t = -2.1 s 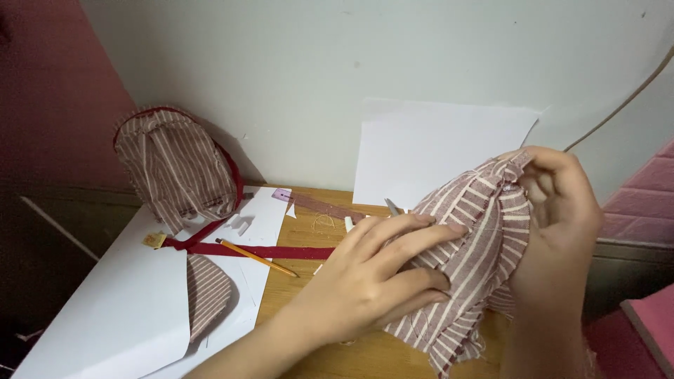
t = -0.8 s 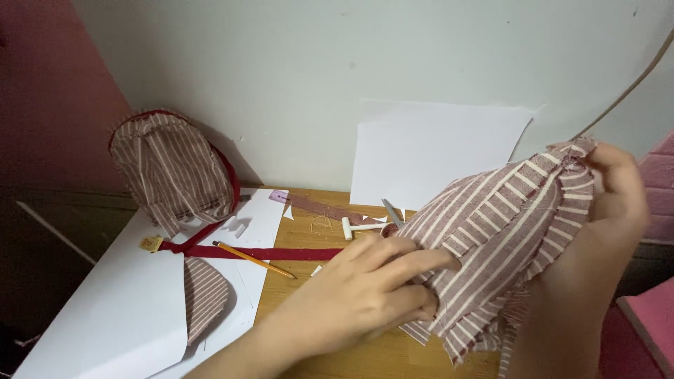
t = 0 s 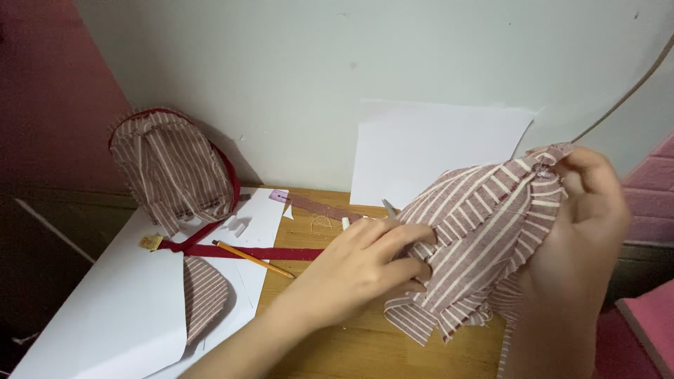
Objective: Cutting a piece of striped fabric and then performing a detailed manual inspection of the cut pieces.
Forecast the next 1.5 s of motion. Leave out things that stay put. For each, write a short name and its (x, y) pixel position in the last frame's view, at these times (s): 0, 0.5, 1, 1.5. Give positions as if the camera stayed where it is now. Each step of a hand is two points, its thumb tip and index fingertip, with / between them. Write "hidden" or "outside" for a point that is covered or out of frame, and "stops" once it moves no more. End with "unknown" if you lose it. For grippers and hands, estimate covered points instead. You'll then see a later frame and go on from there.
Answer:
left hand: (421, 284)/(421, 271) (412, 269)/(411, 260) (406, 267)/(406, 261) (413, 283)/(421, 260)
right hand: (522, 178)/(538, 154) (535, 176)/(549, 155) (547, 173)/(560, 151) (549, 172)/(564, 153)

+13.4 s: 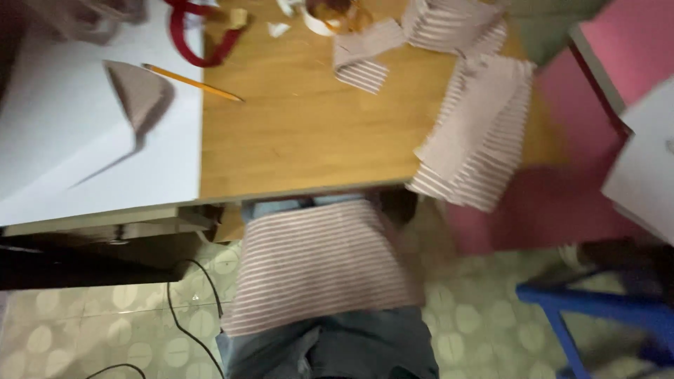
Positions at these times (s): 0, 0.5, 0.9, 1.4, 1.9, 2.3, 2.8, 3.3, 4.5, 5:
sewn striped fabric piece with notched seams: hidden hidden (566, 262) (324, 171) (280, 137) (275, 142) (274, 142) (239, 118) (238, 127) (238, 129)
rectangular striped fabric strip: (358, 53) (358, 53) (358, 53) (358, 53) (358, 53) (358, 53) (358, 53) (358, 53) (384, 18) outside

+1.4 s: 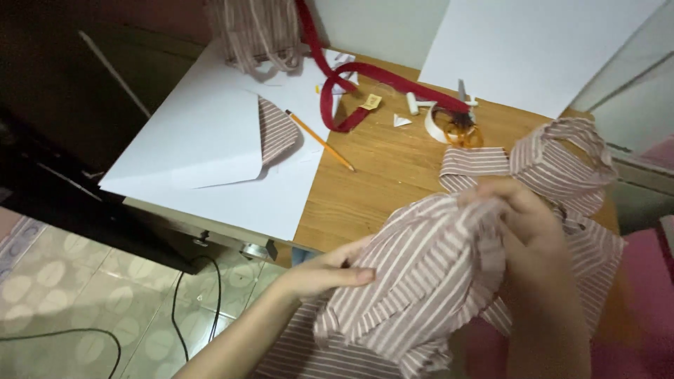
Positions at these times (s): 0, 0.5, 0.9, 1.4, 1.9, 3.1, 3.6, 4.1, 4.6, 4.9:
sewn striped fabric piece with notched seams: (419, 276) (374, 217) (366, 217) (366, 217) (340, 183) (332, 187) stops
rectangular striped fabric strip: (465, 166) (465, 166) (465, 166) (465, 166) (465, 166) (490, 146) (541, 104) (452, 157) stops
left hand: (373, 277)/(399, 236) (347, 212)/(364, 208) (338, 206)/(364, 213) (335, 206)/(362, 210) (305, 165)/(331, 163) (295, 169)/(319, 168) (290, 170)/(311, 164) (288, 170)/(310, 166) stops
right hand: (467, 213)/(464, 206) (386, 271)/(392, 259) (374, 270)/(374, 263) (393, 274)/(394, 267) (462, 220)/(470, 206) (507, 153)/(525, 137) (585, 107)/(589, 100) (459, 218)/(471, 198) (438, 160)/(439, 155) (439, 152)/(434, 154)

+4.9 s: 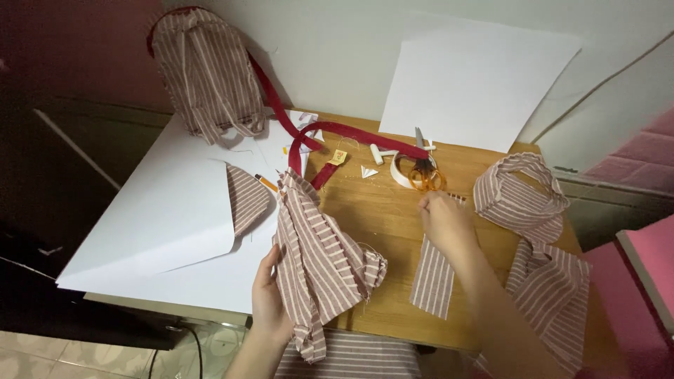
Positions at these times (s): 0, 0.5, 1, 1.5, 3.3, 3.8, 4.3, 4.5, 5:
loose pale thread: hidden hidden hidden hidden hidden hidden hidden (375, 271) (391, 228)
right hand: (423, 210)/(418, 212) (430, 217)/(426, 207) (426, 233)/(420, 217) (444, 213)/(449, 207) (379, 291)/(370, 275) (375, 304)/(369, 287) (370, 301)/(370, 301) (384, 286)/(375, 280) (412, 248)/(407, 238)

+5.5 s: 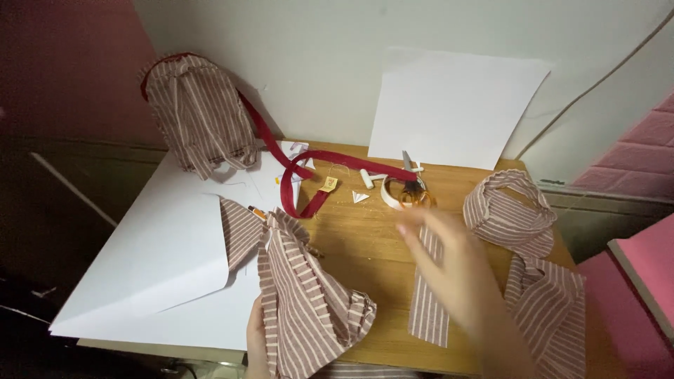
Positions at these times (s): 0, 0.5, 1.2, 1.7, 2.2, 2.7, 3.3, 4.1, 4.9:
sewn striped fabric piece with notched seams: (305, 303) (307, 301) (306, 287) (306, 283) (300, 279) (302, 275) (337, 286) (359, 194) (360, 194)
left hand: (269, 291)/(284, 282) (261, 298)/(274, 284) (271, 286)/(293, 283) (274, 285)/(299, 284) (272, 285)/(299, 273) (279, 290)/(303, 270) (322, 294)/(316, 275) (356, 186)/(345, 174) (349, 189)/(349, 181)
right hand: (402, 236)/(395, 214) (359, 362)/(382, 298) (391, 271)/(402, 219) (355, 372)/(348, 369) (377, 316)/(388, 268) (352, 351)/(342, 323) (375, 291)/(387, 254) (389, 192)/(389, 182) (389, 200)/(393, 188)

